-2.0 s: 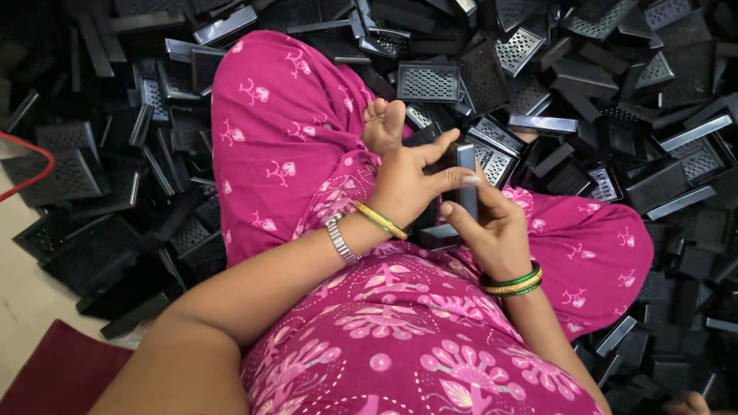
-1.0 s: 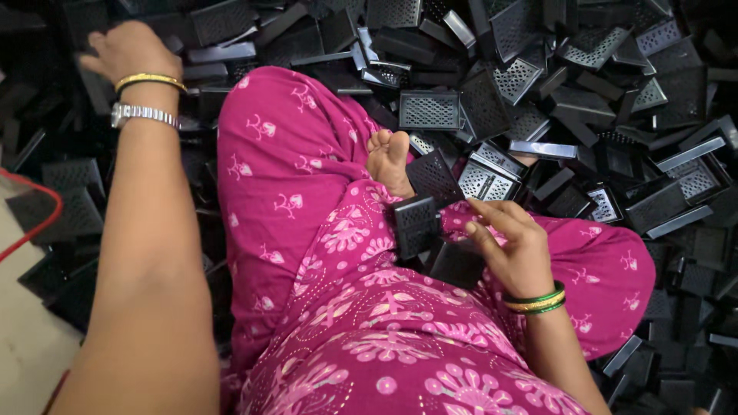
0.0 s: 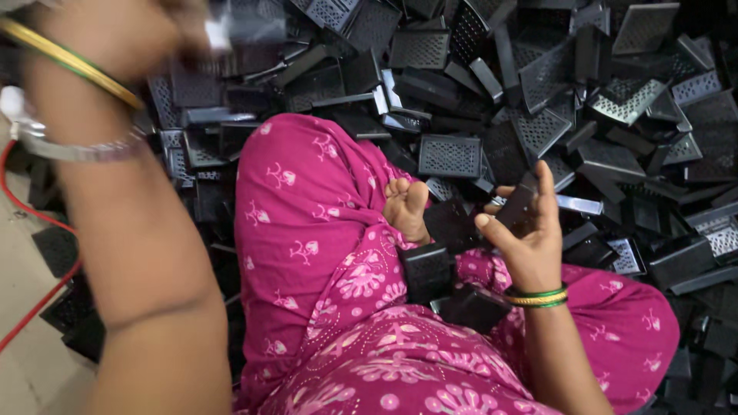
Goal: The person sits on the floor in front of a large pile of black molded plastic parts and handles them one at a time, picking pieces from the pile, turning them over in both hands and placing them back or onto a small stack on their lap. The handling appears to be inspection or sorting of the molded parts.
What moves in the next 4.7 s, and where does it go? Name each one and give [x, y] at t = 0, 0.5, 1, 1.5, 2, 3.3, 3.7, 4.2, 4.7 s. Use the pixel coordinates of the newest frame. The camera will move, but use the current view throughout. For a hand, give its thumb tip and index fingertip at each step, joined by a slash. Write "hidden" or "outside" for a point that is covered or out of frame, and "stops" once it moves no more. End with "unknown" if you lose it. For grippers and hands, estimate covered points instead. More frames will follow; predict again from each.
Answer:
black plastic case half: [519, 202] [535, 199] [544, 188] [521, 223] [471, 244] [496, 251] [473, 256] [483, 262] [509, 273]
black perforated case half: [248, 23] [349, 83] [450, 143] [478, 239] [462, 252] [484, 258] [467, 262] [471, 269] [506, 291]
left hand: [203, 71]/[186, 41] [239, 84]/[222, 52] [406, 136]/[415, 118] [472, 235]/[476, 194] [474, 252]/[470, 204] [480, 273]/[477, 217] [471, 275]/[466, 225] [482, 289]/[469, 237] [486, 294]/[495, 267]
right hand: [482, 223]/[542, 166] [500, 213]/[559, 167] [536, 209]/[523, 183] [513, 248]/[510, 212] [465, 285]/[473, 243] [499, 290]/[504, 244] [489, 299]/[488, 248] [475, 306]/[487, 253] [524, 311]/[525, 267]

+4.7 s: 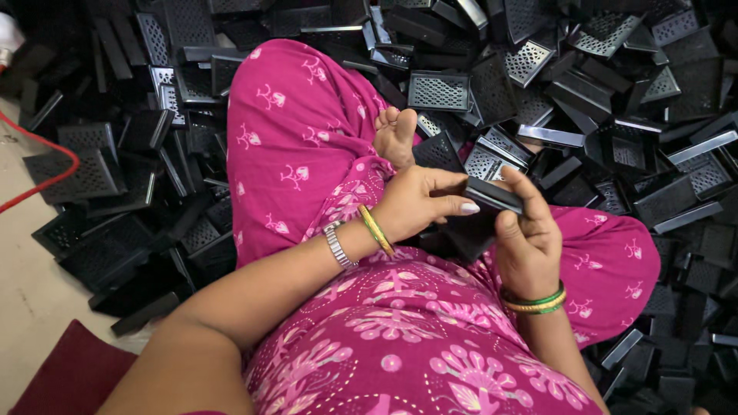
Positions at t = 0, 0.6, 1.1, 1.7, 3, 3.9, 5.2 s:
black plastic case half: [494, 197] [461, 212] hidden hidden hidden hidden hidden
black perforated case half: [489, 203] [458, 215] hidden hidden hidden hidden hidden
black perforated case half: hidden hidden [243, 23] [485, 119] [432, 143] [464, 174] [446, 218]
black plastic case half: hidden [491, 167] [491, 167] [531, 118] [462, 157] [479, 184] [455, 221]
left hand: [470, 207]/[479, 186] [391, 128]/[386, 113] [253, 35]/[236, 6] [487, 127]/[488, 87] [437, 114]/[457, 94] [486, 187]/[473, 153] [216, 36]/[187, 7]
right hand: [505, 213]/[506, 177] [443, 240]/[439, 219] [461, 199]/[464, 180] [502, 133]/[514, 102] [469, 195]/[478, 151] [476, 219]/[499, 173] [472, 181]/[479, 163]

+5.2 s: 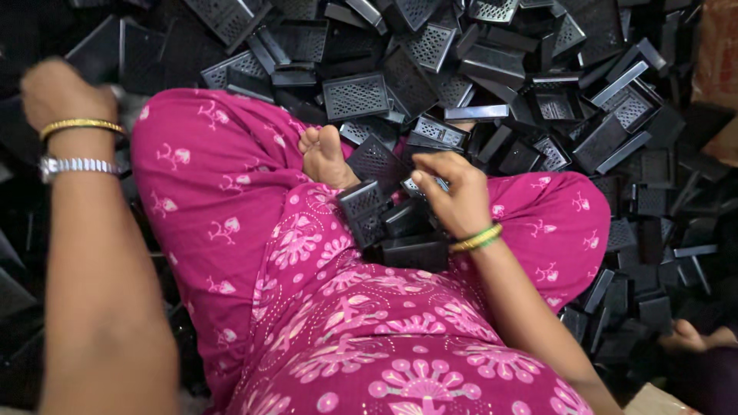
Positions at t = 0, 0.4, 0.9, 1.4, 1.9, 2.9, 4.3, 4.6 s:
black perforated case half: [98, 58] [392, 136] [419, 123] [411, 165] [412, 173] [413, 218] hidden hidden
black plastic case half: [424, 182] [426, 164] [429, 138] [456, 145] [430, 166] [426, 216] hidden hidden
black plastic case half: hidden hidden hidden hidden hidden hidden [465, 111] [425, 148]
left hand: [112, 96]/[68, 74] [373, 108]/[370, 112] [404, 138]/[410, 119] [418, 162]/[416, 116] [424, 181]/[414, 117] [389, 207]/[400, 183] [368, 140]/[369, 138] [406, 153]/[405, 157]
right hand: [416, 178]/[417, 159] [417, 149]/[415, 140] [408, 176]/[430, 128] [439, 194]/[449, 145] [440, 212]/[439, 159] [441, 247]/[430, 206] [487, 118]/[493, 111] [446, 146]/[450, 138]

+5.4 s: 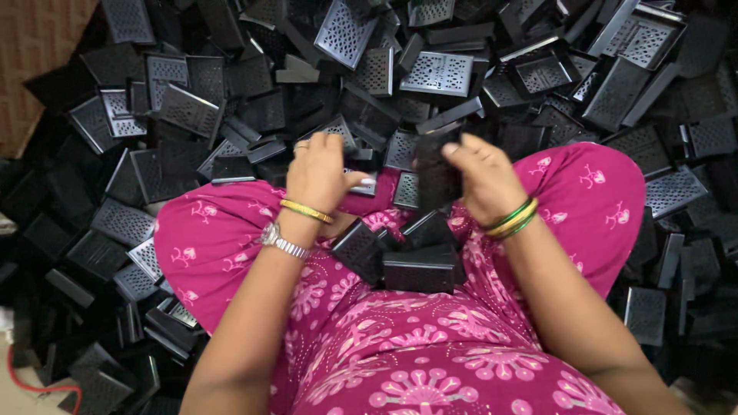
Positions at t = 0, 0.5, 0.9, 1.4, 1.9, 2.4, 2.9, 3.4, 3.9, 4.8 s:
black plastic case half: [438, 171] [431, 180] [427, 201] [433, 226] [423, 235] [453, 241] [444, 262] [426, 299] [395, 284] hidden
black perforated case half: [360, 161] [387, 176] [409, 206] [415, 227] [405, 232] [437, 239] [436, 267] [424, 305] [391, 289] hidden
left hand: [363, 177]/[339, 147] [371, 175]/[365, 146] [404, 205]/[411, 190] [453, 254]/[399, 185] [380, 211]/[417, 194] [448, 266]/[433, 200] [453, 284]/[438, 232] [430, 321]/[434, 281] [390, 300]/[381, 279] [348, 214]/[349, 185]
right hand: [448, 149]/[432, 142] [429, 190]/[433, 144] [407, 229]/[423, 167] [423, 235]/[424, 182] [426, 281]/[430, 228] [462, 279]/[456, 224] [469, 298]/[491, 235] [454, 318]/[446, 279] [416, 286]/[413, 267] [398, 226]/[396, 190]

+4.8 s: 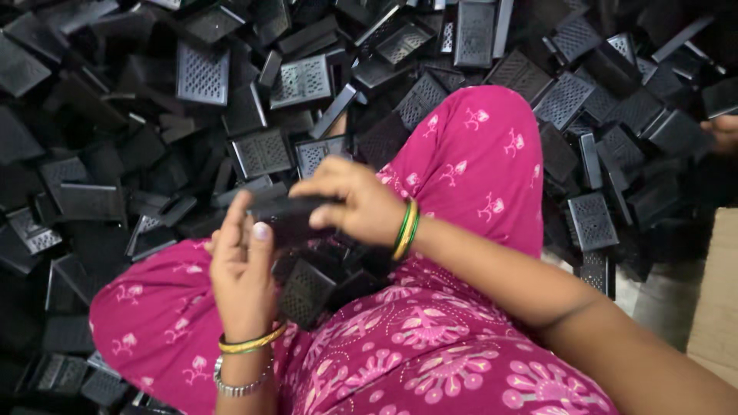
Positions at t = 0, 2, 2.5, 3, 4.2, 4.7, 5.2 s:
black perforated plastic case: [367, 285] [367, 285] [367, 285] [367, 285] [367, 285] [367, 285] [378, 274]
black perforated plastic case: [304, 292] [304, 292] [304, 292] hidden hidden hidden [332, 235]
black perforated case half: [357, 227] [357, 227] hidden hidden hidden hidden [368, 206]
black perforated case half: [291, 221] [278, 238] [280, 237] [295, 243] [333, 218] [358, 252] [369, 250]
black plastic case half: hidden [349, 123] [302, 225] [306, 231] [334, 208] [362, 245] [373, 248]
left hand: [263, 231]/[256, 204] [230, 236]/[257, 193] [289, 247]/[249, 202] [299, 248]/[254, 211] [349, 273]/[312, 231] [336, 274]/[305, 233] [340, 256]/[296, 226]
right hand: [312, 223]/[295, 191] [368, 120]/[356, 104] [335, 248]/[312, 201] [357, 253]/[322, 215] [373, 237]/[356, 192] [401, 267]/[369, 230] [406, 283]/[373, 232]

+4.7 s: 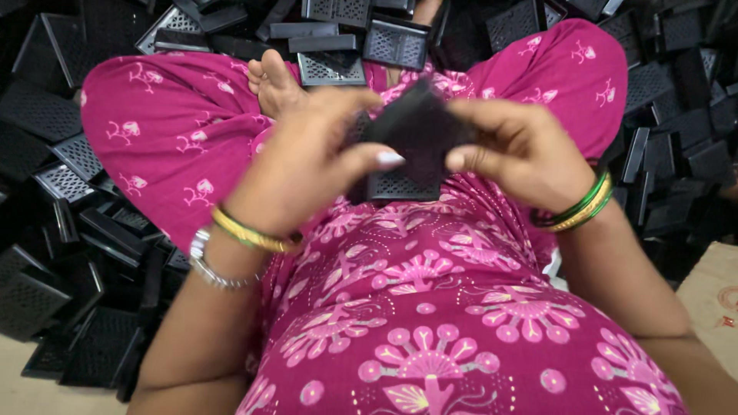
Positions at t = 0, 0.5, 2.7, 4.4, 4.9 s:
black perforated plastic case: [404, 184] [395, 183] [399, 185] [427, 125] hidden
black perforated plastic case: hidden [361, 125] [404, 148] [406, 104] hidden
black perforated case half: [409, 133] [390, 160] hidden hidden hidden
black plastic case half: [417, 127] [395, 160] hidden hidden hidden
left hand: [377, 147]/[364, 83] [355, 156]/[320, 104] [391, 175]/[402, 166] [426, 134]/[412, 87] [519, 192]/[516, 121]
right hand: [445, 169]/[427, 116] [416, 205]/[402, 143] [603, 122]/[628, 100] unknown

